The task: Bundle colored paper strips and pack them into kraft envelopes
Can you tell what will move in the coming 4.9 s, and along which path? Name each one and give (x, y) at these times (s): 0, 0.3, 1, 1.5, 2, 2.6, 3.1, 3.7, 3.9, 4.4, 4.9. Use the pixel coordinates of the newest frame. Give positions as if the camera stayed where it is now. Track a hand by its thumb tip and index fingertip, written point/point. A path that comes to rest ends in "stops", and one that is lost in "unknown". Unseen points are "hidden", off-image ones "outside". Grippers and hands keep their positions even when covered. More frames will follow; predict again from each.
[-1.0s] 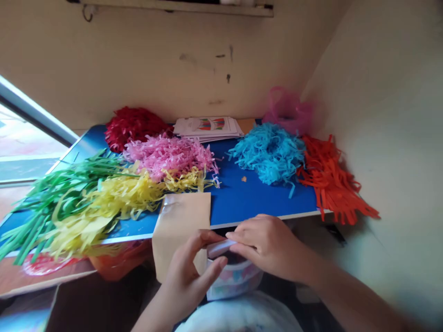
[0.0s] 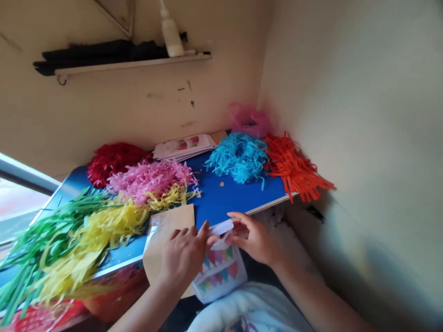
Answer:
clear packet with colorful tassel print card: (219, 266) (221, 264) (222, 265) (223, 268) (227, 255) (221, 249) stops
glossy kraft paper sheet: (167, 235) (167, 235) (167, 235) (167, 235) (167, 235) (179, 257) (176, 261) (163, 269) (165, 270) (171, 273) (180, 272)
left hand: (214, 235)/(207, 223) (211, 235)/(221, 223) (220, 242)/(228, 233) (215, 254)/(224, 240) (208, 234)/(215, 229) (161, 229)/(154, 227) (157, 233)/(152, 231) (137, 255)/(139, 241) (130, 257)/(140, 243) (140, 249)/(152, 244) (150, 246)/(162, 242)
right hand: (227, 236)/(227, 212) (225, 238)/(225, 213) (226, 245)/(225, 222) (231, 241)/(224, 237) (237, 220)/(236, 221) (209, 226)/(206, 221) (186, 210)/(184, 213) (177, 230)/(169, 229) (171, 239)/(163, 234) (158, 243)/(151, 244) (160, 238)/(158, 240)

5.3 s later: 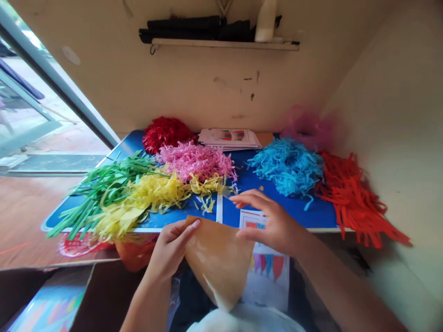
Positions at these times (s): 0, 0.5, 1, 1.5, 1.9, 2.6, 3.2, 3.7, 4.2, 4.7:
clear packet with colorful tassel print card: (266, 262) (266, 262) (266, 262) (315, 284) (320, 291) (302, 263) (302, 257) (299, 254) (294, 250) (286, 246)
glossy kraft paper sheet: (219, 258) (217, 135) (227, 145) stops
small piece of clear tape: (228, 192) (273, 205) (330, 221) (406, 243) (385, 247) outside hidden hidden hidden hidden
right hand: (236, 240)/(228, 214) (245, 137)/(257, 127) (270, 201)/(279, 170) (345, 290)/(413, 250) (339, 305)/(404, 259) (425, 314)/outside (362, 294)/(346, 289) (358, 282)/(345, 288) (351, 278)/(340, 283) (341, 276)/(331, 274)

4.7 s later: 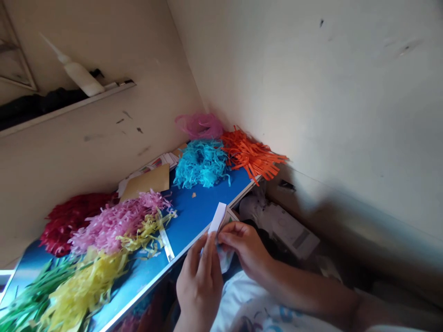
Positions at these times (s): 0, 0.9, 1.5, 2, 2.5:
clear packet with colorful tassel print card: (221, 231) (208, 253) hidden hidden hidden
left hand: (213, 249)/(215, 233) (190, 323)/(156, 290) outside unknown
right hand: (218, 236)/(221, 236) (210, 243)/(213, 225) (173, 290)/(178, 288) (203, 275)/(210, 277) (195, 290)/(200, 289)

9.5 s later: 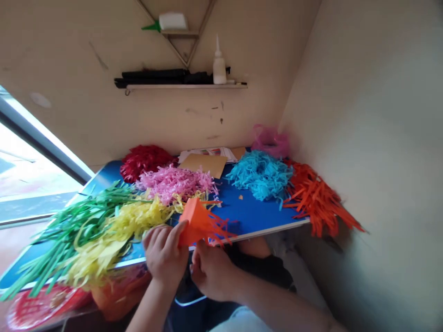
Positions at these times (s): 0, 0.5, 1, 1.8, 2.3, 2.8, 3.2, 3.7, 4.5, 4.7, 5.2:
orange fringed tissue paper sheet: (199, 222) (219, 216) (229, 224) (226, 225) (228, 221) (226, 220) (225, 220) (225, 221) (224, 218) (228, 222) (226, 224)
left hand: (178, 230)/(185, 221) (208, 232)/(217, 221) (218, 234)/(228, 228) (212, 225)/(213, 226) (216, 227)/(221, 228) (212, 227)/(216, 228) (214, 221)/(213, 226) (214, 220)/(210, 226) (218, 221)/(220, 224) (215, 225)/(216, 229) (215, 223)/(212, 229)
right hand: (194, 271)/(189, 255) (237, 214)/(231, 206) (245, 229)/(237, 229) (239, 218)/(244, 223) (239, 218)/(235, 216) (240, 223)/(235, 220) (236, 215)/(239, 220) (236, 216)/(241, 220) (232, 217)/(233, 221) (238, 220)/(241, 222) (240, 219)/(245, 220)

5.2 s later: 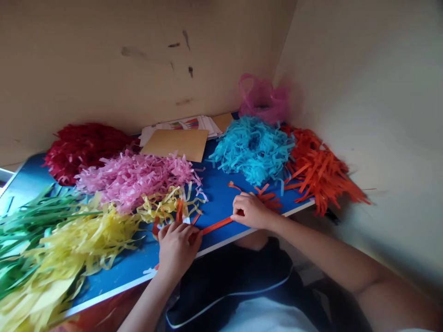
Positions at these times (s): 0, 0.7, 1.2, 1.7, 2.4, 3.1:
orange fringed tissue paper sheet: (216, 226) (215, 223) (214, 226) (214, 222) (212, 223) (219, 281)
left hand: (200, 229)/(198, 236) (207, 226)/(210, 228) (201, 229)/(200, 232) (200, 230)/(212, 224) (198, 230)/(214, 222) (216, 293)/(223, 290)
right hand: (233, 215)/(238, 217) (221, 216)/(224, 219) (228, 214)/(231, 217) (223, 215)/(221, 218) (221, 215)/(221, 218) (222, 291)/(222, 291)

